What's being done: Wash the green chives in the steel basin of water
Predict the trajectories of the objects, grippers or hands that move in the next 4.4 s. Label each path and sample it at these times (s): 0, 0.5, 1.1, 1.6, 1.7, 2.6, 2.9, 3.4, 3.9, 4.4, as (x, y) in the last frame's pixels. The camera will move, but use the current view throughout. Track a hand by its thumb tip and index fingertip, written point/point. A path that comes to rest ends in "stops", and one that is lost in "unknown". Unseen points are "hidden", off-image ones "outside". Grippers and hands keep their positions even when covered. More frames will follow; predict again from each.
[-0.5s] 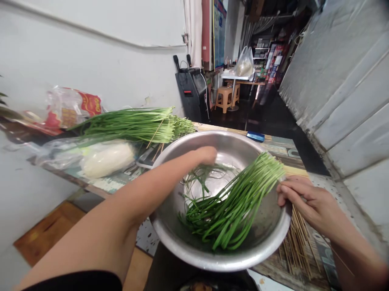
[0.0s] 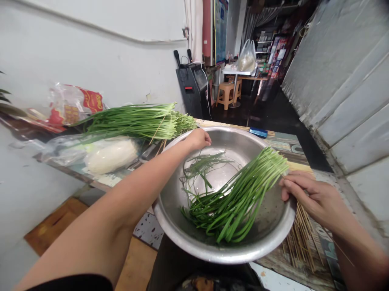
single chive stalk: hidden hidden hidden (233, 129) (235, 130) (241, 131) (234, 128) (244, 123) (244, 142) (252, 144)
left hand: (209, 145)/(211, 144) (206, 156)/(205, 155) (208, 147)/(210, 149) (227, 140)/(230, 132) (228, 136)/(231, 134) (247, 138)/(244, 133) (240, 133)/(238, 132) (242, 132)/(242, 119) (245, 146)/(245, 144) (253, 149)/(254, 143)

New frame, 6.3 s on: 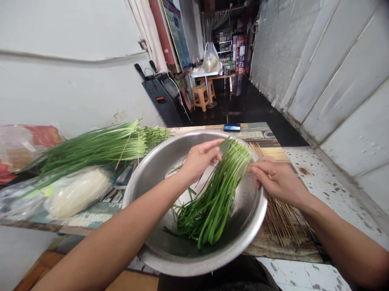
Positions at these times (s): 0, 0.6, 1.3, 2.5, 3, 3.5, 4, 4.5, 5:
left hand: (221, 150)/(223, 140) (220, 149)/(223, 141) (225, 150)/(226, 143) (196, 162)/(198, 158) (201, 155)/(201, 154) (194, 155)/(197, 152) (206, 156)/(206, 154) (219, 148)/(218, 144) (220, 148)/(222, 144)

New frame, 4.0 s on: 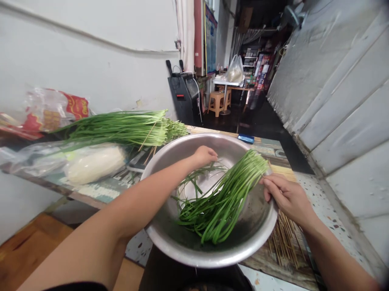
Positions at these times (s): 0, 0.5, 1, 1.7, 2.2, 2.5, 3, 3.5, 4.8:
left hand: (218, 160)/(218, 158) (237, 155)/(235, 152) (238, 156)/(239, 152) (239, 154)/(238, 152) (238, 154)/(239, 150) (239, 154)/(240, 150) (240, 155)/(240, 151) (238, 154)/(241, 151) (247, 160)/(245, 155)

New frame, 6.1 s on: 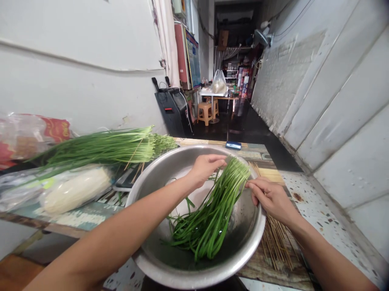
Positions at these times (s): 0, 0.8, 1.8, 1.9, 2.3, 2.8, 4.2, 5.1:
left hand: (226, 162)/(227, 158) (227, 165)/(231, 160) (190, 183)/(189, 180) (191, 187)/(190, 184) (189, 172)/(192, 169) (187, 185)/(183, 185) (190, 178)/(190, 179) (203, 177)/(203, 179)

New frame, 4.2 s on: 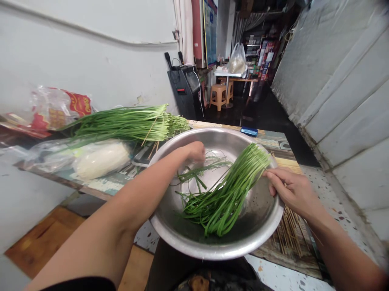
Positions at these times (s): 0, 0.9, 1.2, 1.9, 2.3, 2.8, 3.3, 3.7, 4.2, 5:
single chive stalk: hidden hidden hidden (212, 141) (210, 153) (210, 153) hidden hidden hidden hidden
single chive stalk: hidden hidden hidden hidden hidden hidden hidden (204, 139) (221, 129) (223, 135)
left hand: (203, 160)/(202, 161) (216, 160)/(217, 162) (206, 171)/(200, 168) (217, 133)/(212, 134) (202, 146)/(204, 146) (198, 169)/(198, 169) (201, 131)/(202, 132) (213, 134)/(208, 136) (215, 125)/(216, 119) (226, 132)/(230, 128)
right hand: (268, 175)/(267, 187) (268, 175)/(266, 187) (267, 175)/(267, 187) (268, 175)/(268, 188) (268, 176)/(269, 188) (268, 175)/(268, 188) (268, 174)/(271, 191) (270, 174)/(276, 193) stops

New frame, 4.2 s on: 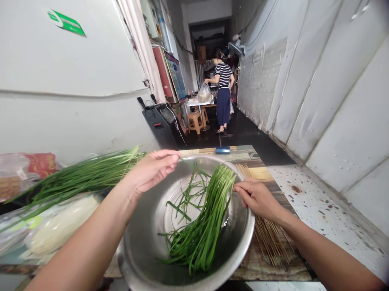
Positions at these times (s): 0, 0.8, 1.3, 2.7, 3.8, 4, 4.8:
single chive stalk: (184, 160) (188, 164) (200, 188) (202, 186) (202, 191) (201, 186) (210, 172)
left hand: (178, 159)/(178, 153) (189, 162)/(194, 157) (208, 175)/(206, 169) (204, 180)/(203, 176) (203, 190)/(207, 191) (200, 182)/(206, 180) (213, 167)/(213, 165)

